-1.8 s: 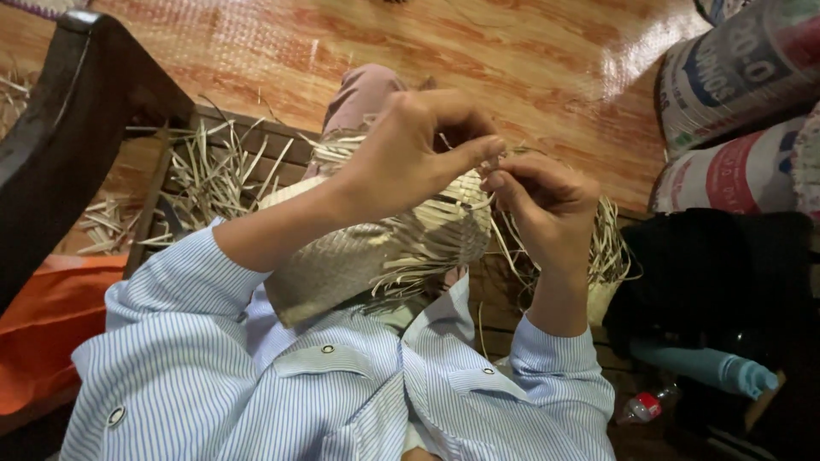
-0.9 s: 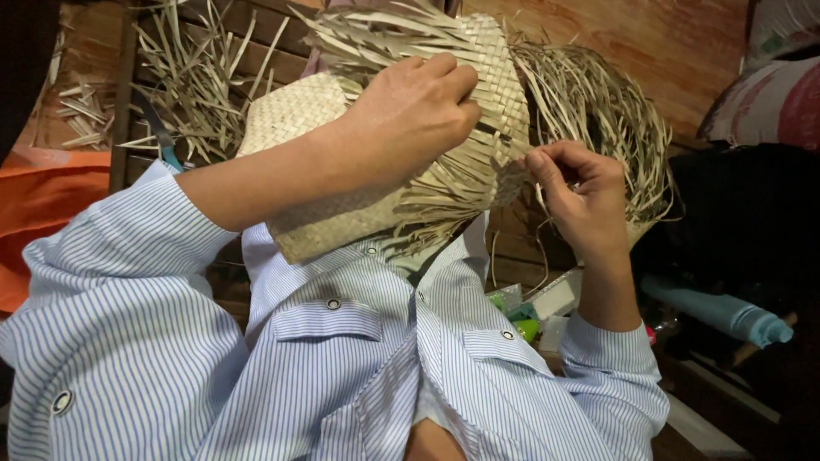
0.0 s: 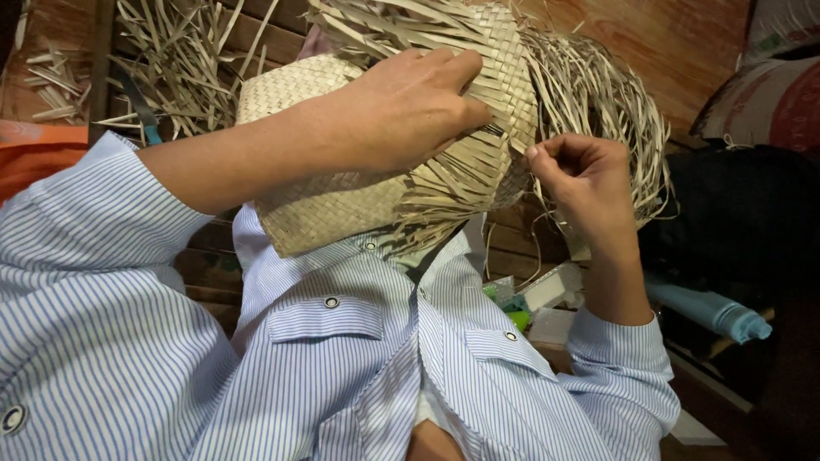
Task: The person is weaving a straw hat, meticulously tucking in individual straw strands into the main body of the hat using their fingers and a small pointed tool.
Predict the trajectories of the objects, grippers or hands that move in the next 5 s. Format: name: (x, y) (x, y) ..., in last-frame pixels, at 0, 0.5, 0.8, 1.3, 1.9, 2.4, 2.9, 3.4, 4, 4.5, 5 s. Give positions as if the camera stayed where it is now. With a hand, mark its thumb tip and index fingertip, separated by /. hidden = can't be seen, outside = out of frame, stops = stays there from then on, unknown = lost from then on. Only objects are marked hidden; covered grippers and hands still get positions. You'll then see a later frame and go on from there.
woven straw hat: (391, 160) (392, 161) (393, 160) (391, 158) (391, 163) (385, 159) (388, 132) (391, 119) (382, 120) (381, 124) (390, 129)
small black pointed tool: (491, 129) (495, 130) (492, 131) hidden hidden (562, 103) (608, 46) (600, 8) outside outside (536, 6)
left hand: (457, 129)/(454, 121) (463, 124)/(469, 117) (462, 131)/(467, 121) (455, 130)/(458, 127) (453, 128)/(464, 125) (522, 114)/(534, 81) (535, 55)/(539, 55) (530, 71)/(528, 46) (531, 50)/(528, 38) (530, 56)/(526, 45) (510, 29)/(535, 52)
right hand: (531, 155)/(527, 159) (524, 153)/(524, 155) (524, 156)/(524, 159) (513, 165)/(510, 160) (513, 159)/(514, 165) (506, 141)/(517, 150) (527, 108)/(538, 112) (538, 89)/(548, 86) (518, 77)/(536, 70) (520, 71)/(532, 46) (519, 73)/outside

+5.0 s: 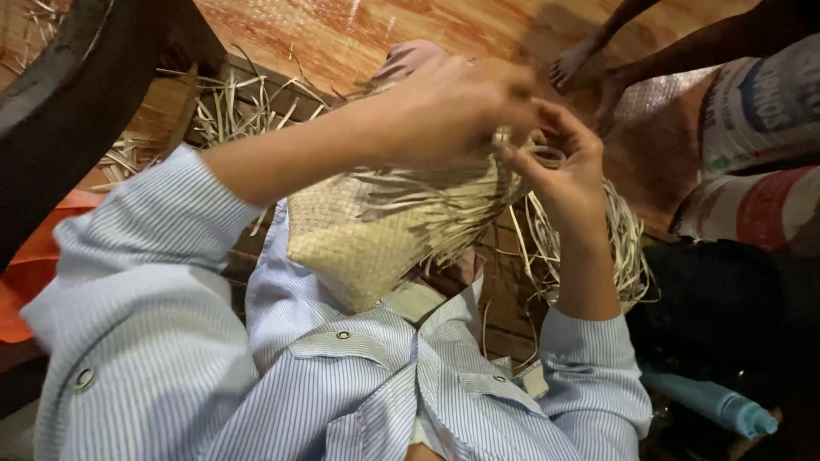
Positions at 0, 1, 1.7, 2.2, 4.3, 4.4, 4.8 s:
woven straw hat: (397, 199) (411, 200) (435, 180) (431, 179) (442, 42) (423, 92) (413, 185)
small black pointed tool: (502, 113) (449, 134) (378, 166) (357, 159) hidden hidden (464, 130)
left hand: (485, 127)/(504, 142) (492, 149)/(478, 138) (400, 137)/(407, 137) (366, 139)/(375, 138) unknown
right hand: (495, 157)/(521, 104) (511, 161)/(521, 107) (525, 176)/(554, 136) (521, 162)/(548, 146) (585, 5)/outside (581, 63)/(581, 18) (510, 121)/(528, 69)

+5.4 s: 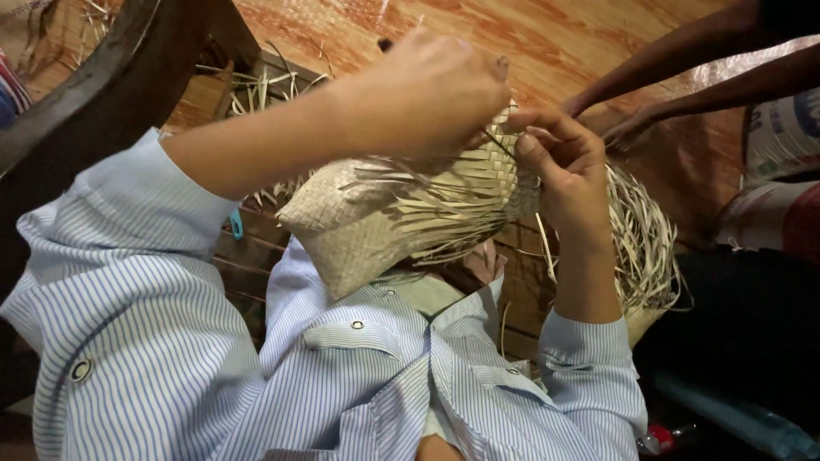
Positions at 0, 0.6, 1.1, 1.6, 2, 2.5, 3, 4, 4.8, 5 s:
woven straw hat: (410, 192) (412, 195) (406, 197) (409, 192) (414, 191) (415, 191) (412, 195) (416, 207) (434, 211) (437, 204)
small black pointed tool: (484, 132) (477, 146) (494, 127) (536, 35) (480, 151) (478, 154) (475, 156) hidden (487, 206) (483, 197)
left hand: (439, 103)/(447, 111) (445, 133)/(453, 136) (462, 152)/(446, 160) (505, 55)/(505, 30) (448, 146)/(443, 151) (460, 136)/(453, 149) (463, 157)/(467, 154) (512, 179)/(511, 162) (492, 187)/(487, 172) (488, 169)/(478, 163)
right hand: (518, 143)/(517, 118) (510, 172)/(529, 141) (497, 175)/(497, 149) (507, 156)/(509, 144) (510, 160)/(525, 145) (507, 162)/(527, 147) (507, 178)/(518, 150) outside (686, 315)/(705, 301) (685, 315)/(704, 304)

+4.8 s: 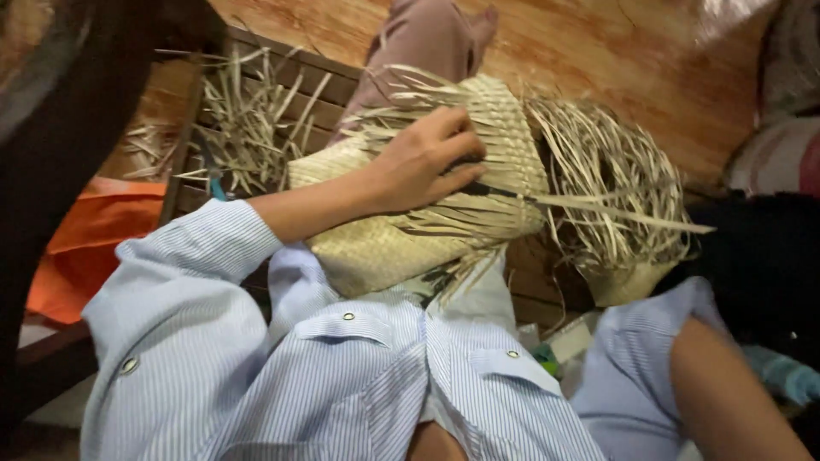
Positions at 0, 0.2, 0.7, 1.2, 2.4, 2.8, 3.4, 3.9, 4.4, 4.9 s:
woven straw hat: (423, 199) (424, 193) (424, 192) (411, 198) (423, 200) (419, 202) (412, 206) (409, 209) (406, 180) (397, 173)
small black pointed tool: (479, 190) (474, 182) (498, 156) hidden hidden hidden (448, 164) stops
left hand: (482, 170)/(476, 154) (476, 152)/(466, 145) (502, 169)/(503, 142) (523, 162)/(520, 151) (536, 166)/(525, 167) (523, 168)/(512, 168) (622, 84)/(599, 104) (591, 115)/(573, 119) (477, 193)/(462, 200) (464, 199)/(473, 184)
right hand: (692, 296)/(712, 281) (691, 295)/(711, 282) (531, 191)/(556, 164) (526, 152)/(544, 144) (552, 133)/(568, 125) (596, 97)/(572, 103) (591, 104)/(591, 75) (599, 132)/(583, 139) (552, 200)/(545, 218) (528, 224)/(520, 230)

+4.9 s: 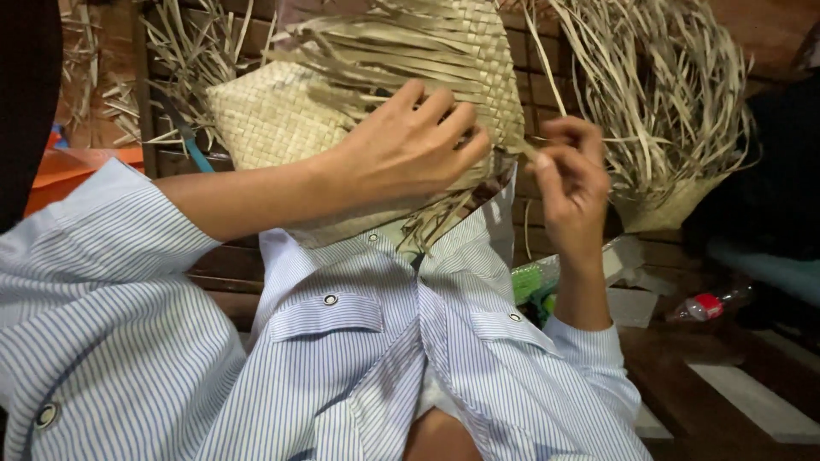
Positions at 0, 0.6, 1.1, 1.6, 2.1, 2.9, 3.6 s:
small black pointed tool: (400, 116) (400, 116) (400, 116) (506, 127) (510, 126) (479, 127) (456, 126)
left hand: (455, 138)/(465, 119) (446, 131)/(456, 116) (484, 172)/(486, 163) (442, 122)/(449, 115) (444, 122)/(438, 120) (432, 136)/(447, 119) (435, 133)/(462, 113)
right hand: (535, 162)/(526, 169) (521, 169)/(513, 176) (515, 188)/(512, 182) (522, 171)/(519, 168) (522, 169)/(516, 168) (520, 165)/(512, 167) (517, 158)/(512, 159)

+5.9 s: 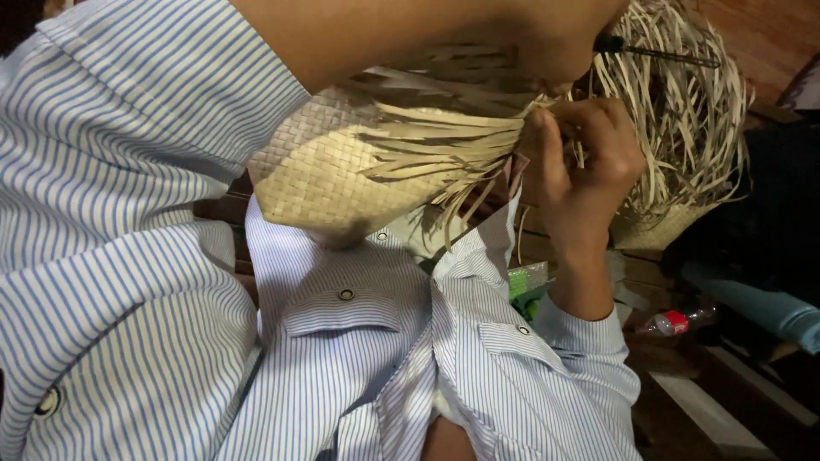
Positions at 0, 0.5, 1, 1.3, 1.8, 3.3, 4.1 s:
woven straw hat: (397, 141) (398, 146) (405, 144) (412, 141) (435, 101) (454, 95) (445, 100)
small black pointed tool: hidden hidden (657, 44) (676, 45) (513, 100) (410, 3) (492, 120)
right hand: (551, 105)/(544, 117) (564, 99)/(549, 105) (560, 97)/(561, 93) (557, 98)/(621, 71) (586, 105)/(645, 30) (581, 137)/(611, 110) (572, 137)/(591, 108)

